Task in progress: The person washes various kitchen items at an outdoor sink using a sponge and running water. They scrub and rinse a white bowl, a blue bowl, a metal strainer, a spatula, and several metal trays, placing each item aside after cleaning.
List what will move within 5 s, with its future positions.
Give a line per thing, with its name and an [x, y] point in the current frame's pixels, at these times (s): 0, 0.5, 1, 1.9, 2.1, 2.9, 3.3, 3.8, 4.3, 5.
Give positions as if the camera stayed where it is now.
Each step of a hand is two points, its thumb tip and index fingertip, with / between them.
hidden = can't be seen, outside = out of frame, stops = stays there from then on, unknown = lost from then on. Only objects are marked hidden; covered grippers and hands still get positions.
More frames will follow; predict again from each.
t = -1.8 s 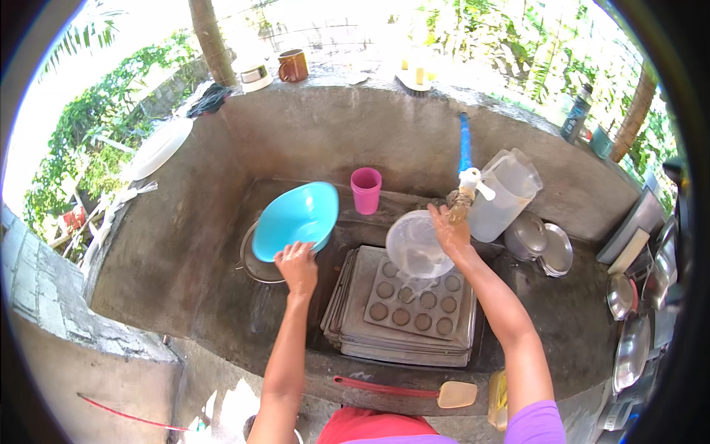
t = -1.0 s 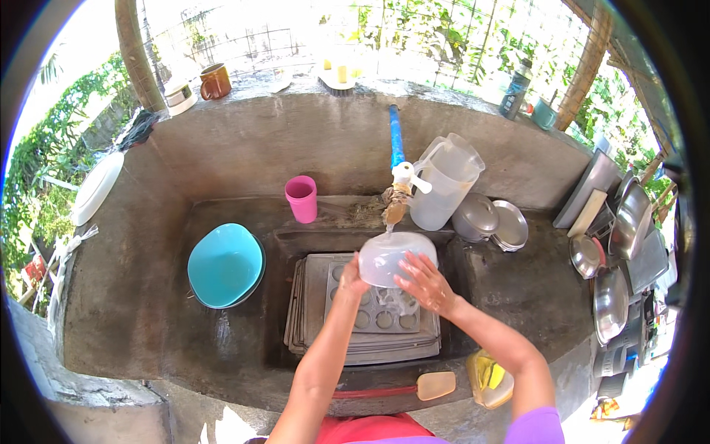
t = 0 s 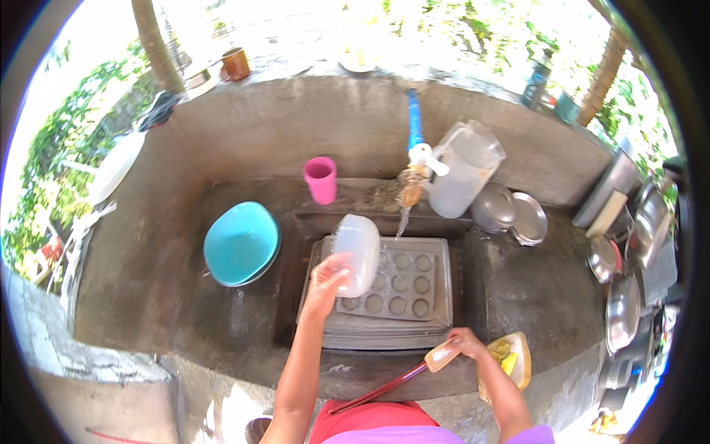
translucent white bowl: [355, 254] [254, 323] [247, 317] stops
red-handled spatula: [417, 370] [363, 270] [399, 242] [397, 241] [388, 276] [465, 346] [465, 359] [467, 360] [459, 361] [535, 345]
yellow and green sponge: [509, 363] [509, 363] [509, 363] [509, 363] [509, 363] [523, 354] [507, 350] [529, 355] [497, 358] [541, 358]
white tap handle: [428, 160] [428, 160] [428, 160] [404, 155] [411, 154] stops
left hand: [348, 271]/[353, 257] [286, 339]/[284, 327] [407, 246]/[394, 229] [401, 233]/[405, 230] [395, 273]/[402, 262] [479, 348]/[479, 346] [480, 356]/[479, 355] [473, 360]/[474, 357] [475, 364]/[479, 358] [525, 351]/[531, 336]
right hand: [445, 348]/[445, 343] [386, 222]/[384, 221] [413, 200]/[413, 201] [400, 164]/[412, 152] [426, 249]/[450, 221] [511, 352]/[528, 342] [503, 346]/[514, 337] [525, 343]/[527, 340] [494, 350]/[499, 347] [534, 351]/[541, 348]

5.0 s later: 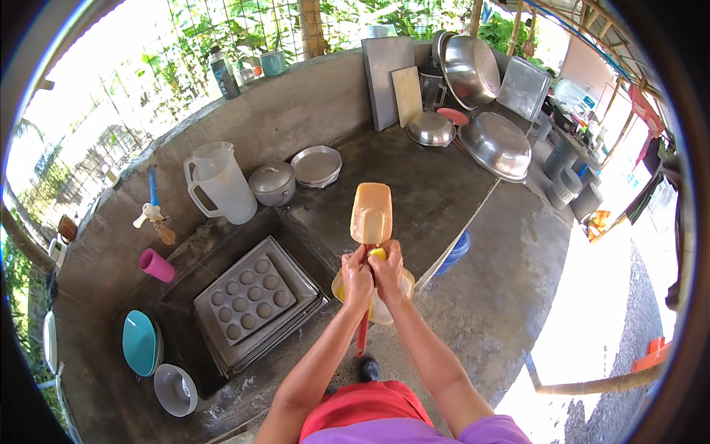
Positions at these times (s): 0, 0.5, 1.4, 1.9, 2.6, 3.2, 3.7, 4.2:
translucent white bowl: [175, 390] [175, 390] [175, 390] [175, 390] [175, 390] [204, 316] [230, 285] [296, 267]
red-handled spatula: [369, 250] [340, 212] [272, 214] [309, 345] stops
yellow and green sponge: [378, 255] [372, 268] [375, 284] [372, 285] [244, 344] [376, 289] hidden hidden
worn yellow-grey scouring pad: [355, 292] [355, 292] [355, 292] [355, 292] [355, 292] [355, 292] [369, 283] [378, 275]
left hand: [370, 261]/[366, 246] [336, 193]/[323, 187] [292, 210]/[299, 217] [313, 344]/[305, 341] [193, 396]/[214, 392] [216, 339]/[211, 335] [228, 310]/[207, 295] [280, 290]/[261, 273]
right hand: [372, 256]/[379, 247] [365, 259]/[370, 245] [369, 288]/[372, 276] [390, 266]/[386, 263] [283, 306]/[268, 316] [380, 292]/[384, 276] [385, 281]/[381, 261] [387, 274]/[379, 266]

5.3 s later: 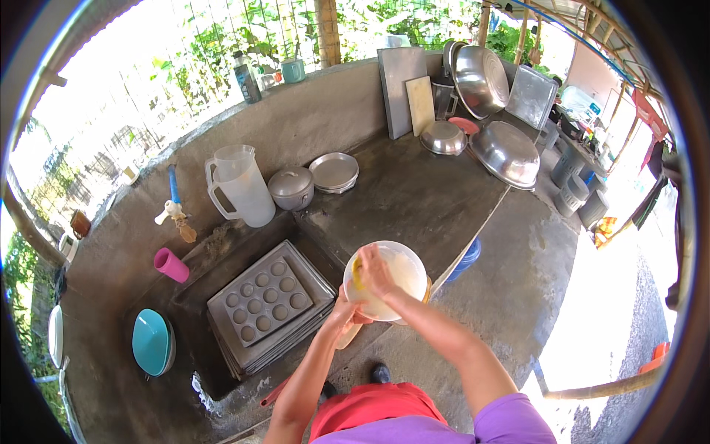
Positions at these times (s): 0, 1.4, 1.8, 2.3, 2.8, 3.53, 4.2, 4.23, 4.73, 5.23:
translucent white bowl: [387, 281] [396, 290] [381, 287] [369, 277] [374, 276] [270, 349] [255, 327] [253, 333] [223, 409] [222, 413]
worn yellow-grey scouring pad: [358, 272] [411, 270] [383, 256] [408, 277] [379, 259] [307, 321] [287, 319] [283, 321] [237, 382] [202, 328]
left hand: [363, 299]/[351, 280] [377, 290]/[375, 274] [371, 277]/[376, 280] [330, 296]/[342, 288] [342, 271]/[357, 284] [302, 375]/[306, 367] [212, 366]/[202, 365] [204, 366]/[194, 367] [171, 371]/[167, 379] [151, 363]/[145, 361]
right hand: [365, 265]/[360, 253] [409, 286]/[400, 276] [382, 251]/[377, 244] [410, 278]/[406, 273] [378, 266]/[383, 246] [308, 329]/[307, 318] [293, 327]/[296, 312] [290, 330]/[291, 315] [249, 386]/[244, 375] [220, 314]/[213, 313]

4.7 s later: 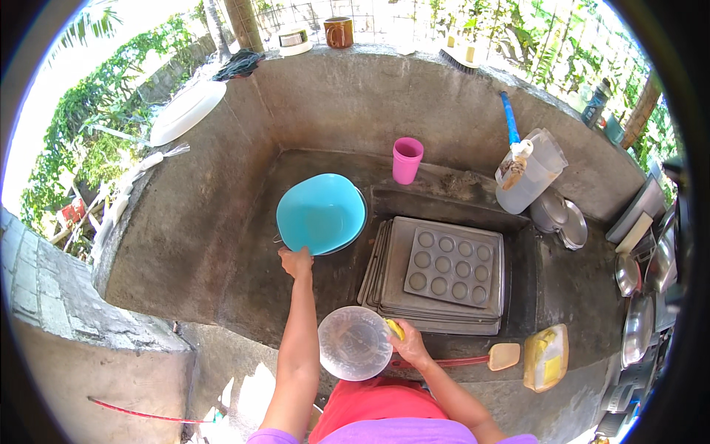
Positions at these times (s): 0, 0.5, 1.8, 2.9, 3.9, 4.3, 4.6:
blue plastic bowl: [321, 214] [351, 212] [494, 304] [523, 300] [568, 338] [527, 334] [471, 351]
worn yellow-grey scouring pad: [394, 329] [436, 267] [494, 259] [542, 321] [572, 302] [540, 335] [506, 337]
left hand: [303, 246]/[287, 248] [313, 237]/[308, 229] [456, 300]/[454, 274] [477, 322]/[488, 296] [536, 312]/[530, 317] [506, 366]/[499, 362] [456, 388]/[458, 382]
right hand: [391, 334]/[393, 320] [452, 265]/[441, 254] [486, 258]/[483, 250] [524, 316]/[532, 299] [563, 306]/[564, 289] [550, 306]/[532, 298] [499, 330]/[493, 322]

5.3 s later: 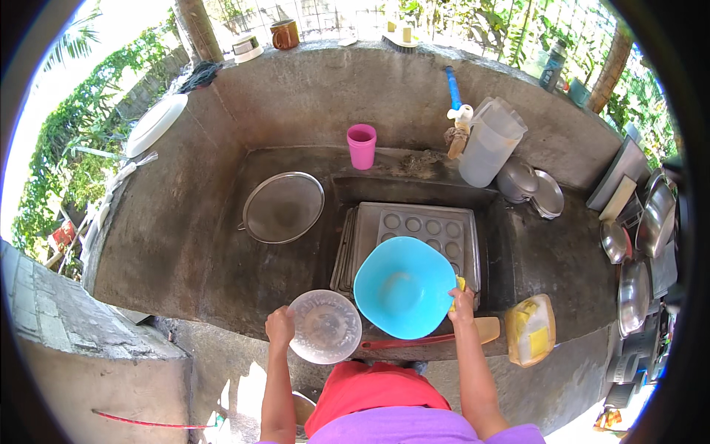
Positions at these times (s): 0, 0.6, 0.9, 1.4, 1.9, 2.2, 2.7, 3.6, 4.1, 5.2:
blue plastic bowl: [405, 287] [333, 318] stops
translucent white bowl: [324, 326] [332, 317] stops
round metal strainer: [283, 208] [283, 208] [285, 203] [411, 238] [484, 278] [507, 281] [507, 284] [538, 291] [533, 309] [538, 304]
yellow and green sponge: [538, 342] [538, 342] [538, 342] [538, 342] [538, 342] [538, 342] [538, 342] [534, 336] [532, 332] [573, 315]
worn yellow-grey scouring pad: [458, 291] [397, 309] [413, 281] [451, 233] [529, 297] [511, 324] stops
left hand: [290, 313]/[288, 309] [307, 295]/[298, 285] [298, 231]/[297, 226] [388, 219]/[386, 224] [467, 239]/[459, 253] [488, 235]/[486, 257] [496, 264]/[496, 265] [502, 353]/[529, 346] [533, 261]/[523, 270] [521, 261]/[520, 275]
right hand: [449, 291]/[450, 279] [385, 302]/[382, 293] [422, 260]/[407, 258] [443, 223]/[436, 212] [537, 297]/[542, 285] [539, 312]/[547, 303] [532, 306]/[540, 296] [561, 290]/[557, 294] [520, 327]/[529, 317] [559, 313]/[567, 304]

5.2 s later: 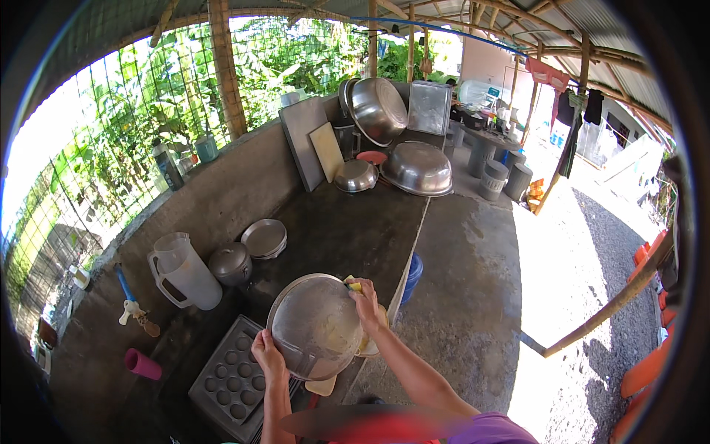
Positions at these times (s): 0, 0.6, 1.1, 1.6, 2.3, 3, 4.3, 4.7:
round metal strainer: [315, 326] [305, 317] [300, 311] [303, 312] [301, 330] [298, 332] [242, 400] outside
yellow and green sponge: [354, 286] [307, 307] [337, 334] [295, 295] [302, 328] [309, 355] [307, 335] hidden
left hand: [263, 328]/[275, 334] [262, 323]/[274, 323] [259, 342]/[269, 332] [274, 328]/[289, 333] [269, 364]/[277, 356] [288, 377]/[269, 352] [271, 426]/[237, 425] outside
right hand: [351, 294]/[348, 283] [310, 308]/[309, 291] [331, 329]/[338, 313] [293, 296]/[288, 283] [336, 317]/[327, 308] [316, 349]/[310, 348] [305, 323]/[302, 318] [318, 378]/[295, 365]

